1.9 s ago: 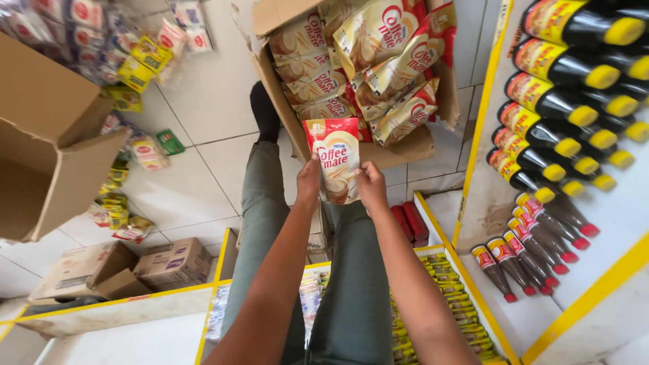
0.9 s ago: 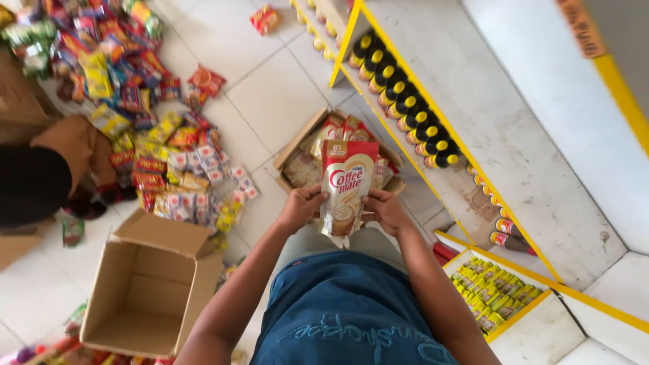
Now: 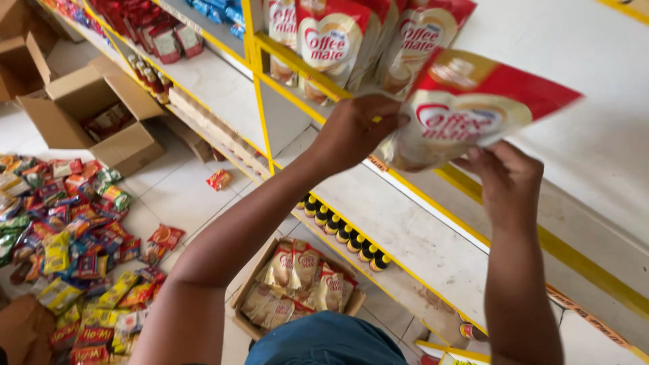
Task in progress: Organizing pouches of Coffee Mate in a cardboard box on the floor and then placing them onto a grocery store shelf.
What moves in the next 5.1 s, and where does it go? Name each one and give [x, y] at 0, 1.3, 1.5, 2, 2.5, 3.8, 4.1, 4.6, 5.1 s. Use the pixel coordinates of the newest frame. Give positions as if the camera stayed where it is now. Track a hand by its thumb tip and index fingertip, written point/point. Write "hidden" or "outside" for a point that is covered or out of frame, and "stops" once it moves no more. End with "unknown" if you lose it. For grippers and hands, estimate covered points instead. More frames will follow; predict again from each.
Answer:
red and cream Coffee Mate pouch: [461, 114] [395, 68] [398, 63] [399, 62] [406, 60] hidden hidden hidden hidden
red and cream Coffee Mate pouch: [263, 264] [263, 264] [263, 264] [263, 264] [263, 264] [263, 264] [263, 264] [280, 261] [284, 272]
left hand: [401, 124]/[404, 116] [378, 73]/[378, 71] [378, 83]/[374, 80] [396, 97]/[380, 96] [401, 86]/[391, 82] [273, 321]/[277, 323] [275, 300]/[274, 303] [280, 277]/[278, 271] [280, 281]/[276, 277]
right hand: [474, 149]/[469, 133] [412, 86]/[411, 84] [414, 88]/[416, 91] [413, 92]/[408, 95] [429, 89]/[425, 97] [305, 287]/[301, 288] [302, 293]/[300, 294] [295, 287]/[294, 285] [292, 284]/[291, 287]

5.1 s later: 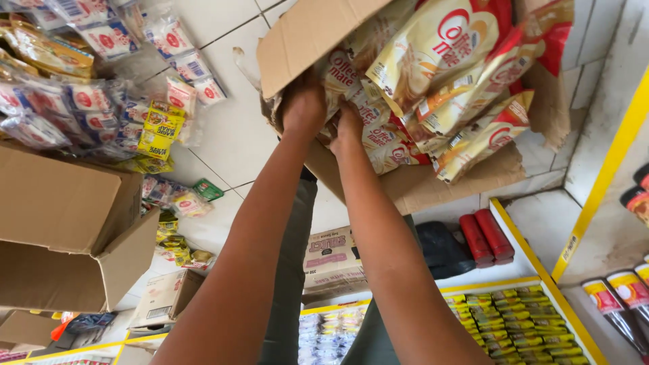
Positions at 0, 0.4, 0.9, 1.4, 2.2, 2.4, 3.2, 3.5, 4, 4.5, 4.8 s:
red and cream Coffee Mate pouch: [337, 77] [337, 110] [349, 215] outside hidden hidden hidden hidden hidden hidden hidden
left hand: [321, 90]/[313, 69] [322, 103]/[313, 97] [319, 201]/[320, 203] [329, 350]/[334, 332] unknown
right hand: [341, 97]/[338, 102] [353, 128]/[349, 121] [363, 225]/[353, 212] outside unknown

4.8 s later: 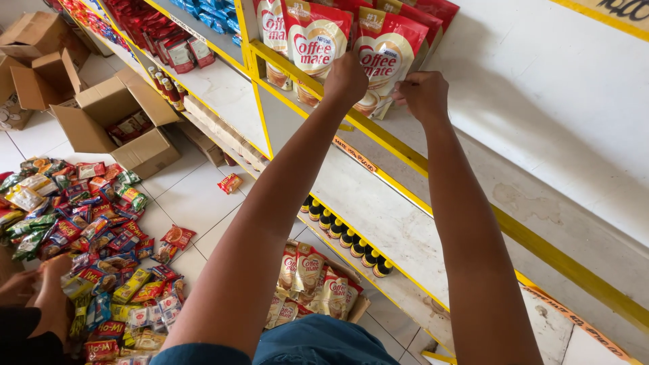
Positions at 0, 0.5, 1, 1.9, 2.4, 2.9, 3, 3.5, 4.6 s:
red and cream Coffee Mate pouch: [382, 64] [384, 59] [363, 79] stops
red and cream Coffee Mate pouch: hidden hidden hidden [276, 269] [276, 269] [294, 274] [294, 276] [294, 282] [274, 267]
left hand: [356, 70]/[356, 66] [362, 69]/[356, 69] [275, 189]/[281, 185] [268, 300]/[274, 301] [289, 283]/[290, 283] [297, 290]/[295, 288] [298, 292]/[298, 291] [299, 301]/[301, 305] [282, 292]/[287, 291]
right hand: [397, 83]/[396, 89] [405, 79]/[406, 84] [401, 131]/[401, 128] [310, 281]/[307, 280] [316, 288]/[316, 287] [316, 290]/[317, 290] [316, 291]/[317, 291] [318, 297]/[319, 298] [310, 276]/[308, 276]

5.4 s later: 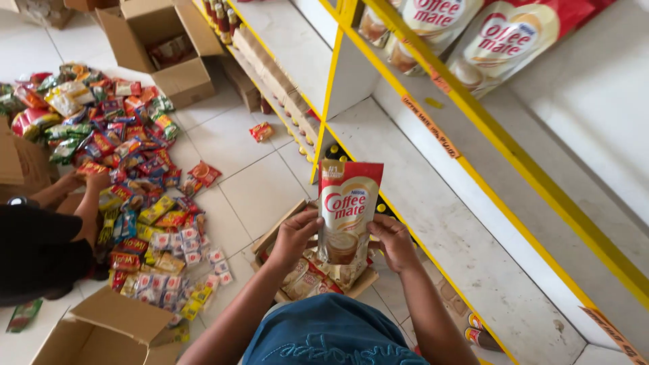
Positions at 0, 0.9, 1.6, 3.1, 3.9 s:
red and cream Coffee Mate pouch: [347, 211] [595, 38] [502, 57] [482, 67] [516, 99]
left hand: [319, 220]/[326, 213] [526, 38]/[513, 37] [458, 49]/[460, 52] [444, 56]/[445, 53] [352, 176]/[357, 179]
right hand: [373, 225]/[366, 219] [607, 78]/[606, 71] [511, 92]/[510, 96] [498, 94]/[498, 95] [485, 224]/[481, 218]

